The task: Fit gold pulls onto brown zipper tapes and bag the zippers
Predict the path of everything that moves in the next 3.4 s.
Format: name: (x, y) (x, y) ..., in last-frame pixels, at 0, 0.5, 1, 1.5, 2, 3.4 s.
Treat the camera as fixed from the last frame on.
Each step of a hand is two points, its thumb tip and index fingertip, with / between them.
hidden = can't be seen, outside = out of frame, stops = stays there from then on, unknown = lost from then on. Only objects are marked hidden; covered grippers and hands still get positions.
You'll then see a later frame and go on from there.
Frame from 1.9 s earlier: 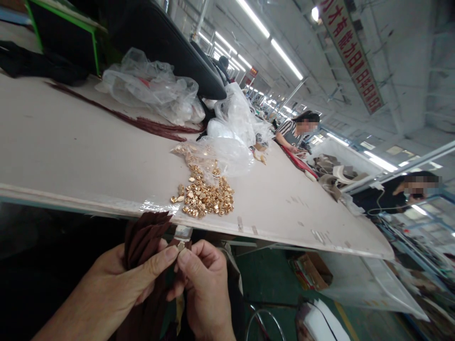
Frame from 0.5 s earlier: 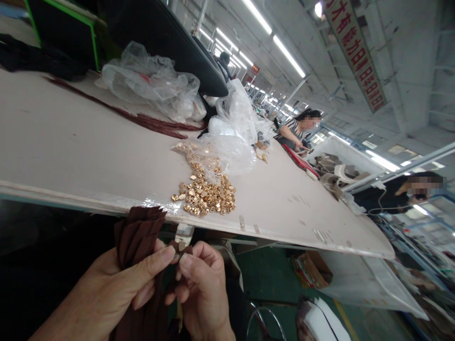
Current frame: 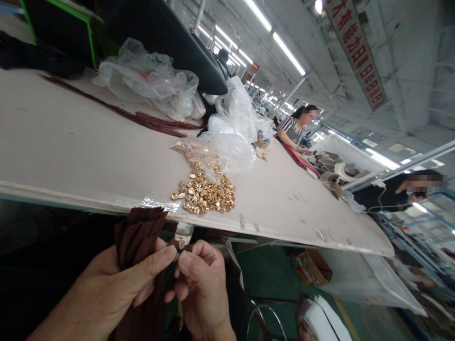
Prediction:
bundle of brown zipper tapes: (139, 244) (141, 245) (144, 245) (140, 239) (152, 239) (143, 252)
brown zippers with gold pulls: (169, 277) (169, 277) (172, 276) (170, 272) (179, 256) (205, 275)
right hand: (184, 254)/(186, 270) (188, 251)/(185, 270) (186, 245)/(187, 259) (191, 231)/(186, 247) (189, 215)/(185, 210) (183, 258)/(173, 267)

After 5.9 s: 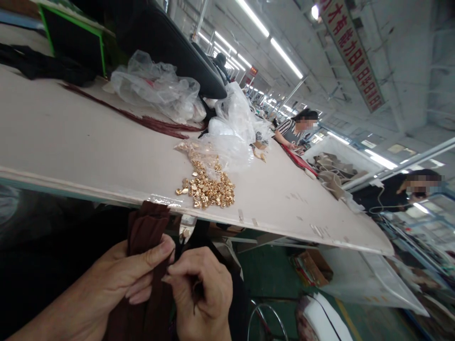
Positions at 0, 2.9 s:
brown zippers with gold pulls: (198, 288) (217, 221)
right hand: (179, 269)/(171, 272) (203, 208)/(195, 228)

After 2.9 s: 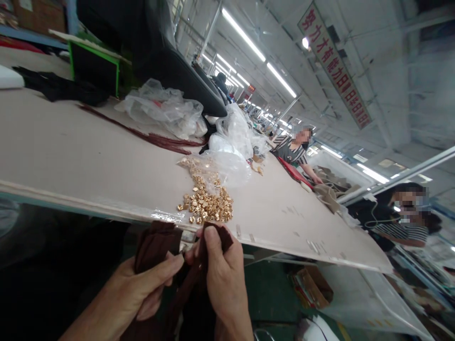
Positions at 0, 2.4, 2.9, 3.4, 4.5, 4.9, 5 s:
bundle of brown zipper tapes: (154, 250) hidden (138, 258) (149, 255) (155, 244) (157, 244) (157, 241)
brown zippers with gold pulls: (217, 239) (211, 263) (216, 274) (204, 300) (209, 259) (210, 259) (211, 255)
right hand: (204, 226)/(196, 245) (189, 252)/(185, 250) (184, 267)/(183, 268) (184, 286)/(175, 290) (188, 260)/(188, 273) (189, 253)/(186, 269) (192, 250)/(189, 268)

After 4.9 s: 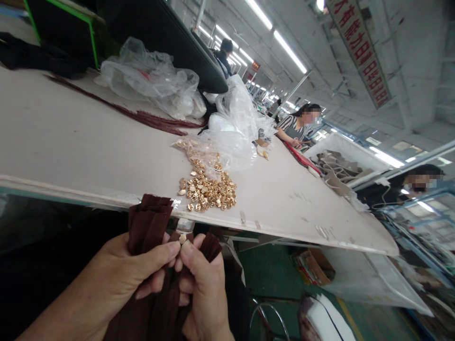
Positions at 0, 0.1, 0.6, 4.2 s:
bundle of brown zipper tapes: (149, 233) (149, 230) (148, 231) (150, 248)
brown zippers with gold pulls: (210, 248) (211, 244) (210, 238) (208, 282)
left hand: (182, 239)/(170, 259) (183, 238)/(169, 259) (178, 224)/(162, 261) (172, 257)/(163, 272)
right hand: (185, 243)/(184, 259) (187, 240)/(187, 258) (190, 226)/(191, 244) (176, 274)/(173, 272)

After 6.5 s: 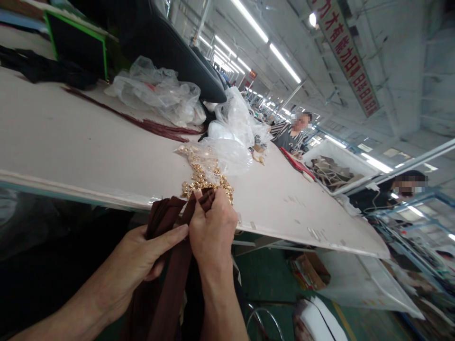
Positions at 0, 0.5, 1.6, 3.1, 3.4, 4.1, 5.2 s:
bundle of brown zipper tapes: (161, 225) (159, 241) (152, 241) (157, 255) (141, 251) (156, 249) (159, 230)
brown zippers with gold pulls: (206, 201) (223, 227) (205, 272) (214, 263) (217, 266) (209, 269) (212, 244)
left hand: (191, 227)/(174, 247) (183, 245)/(173, 268) (181, 247)/(174, 262) (172, 247)/(179, 277) (178, 255)/(165, 248) (186, 259)/(172, 261) (187, 246)/(176, 260)
right hand: (201, 198)/(201, 207) (212, 217)/(207, 239) (176, 264)/(180, 265) (175, 263)/(186, 268) (183, 263)/(184, 265) (178, 267)/(182, 267) (188, 247)/(191, 258)

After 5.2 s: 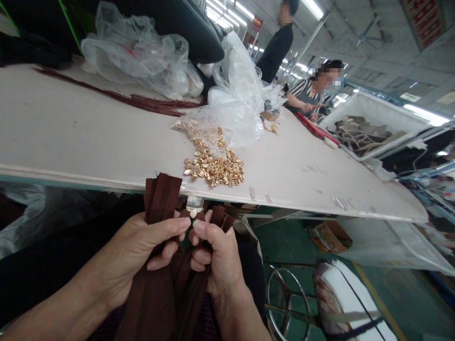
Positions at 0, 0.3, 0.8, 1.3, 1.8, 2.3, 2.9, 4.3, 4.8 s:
bundle of brown zipper tapes: (161, 210) (161, 209) (161, 207) (163, 207) (165, 208) (153, 214) (159, 218) hidden (157, 234)
brown zippers with gold pulls: (221, 220) (221, 220) (222, 217) (214, 208) (212, 182) (229, 187) (217, 218) (236, 234) (230, 235)
left hand: (194, 224)/(185, 238) (195, 224)/(183, 237) (196, 216)/(186, 227) unknown
right hand: (195, 225)/(201, 235) (195, 224)/(198, 237) (196, 217)/(199, 229) (193, 207)/(199, 219) (191, 173)/(195, 181) (196, 181)/(206, 192) (190, 208)/(192, 219) (197, 228)/(208, 237) (196, 233)/(197, 234)

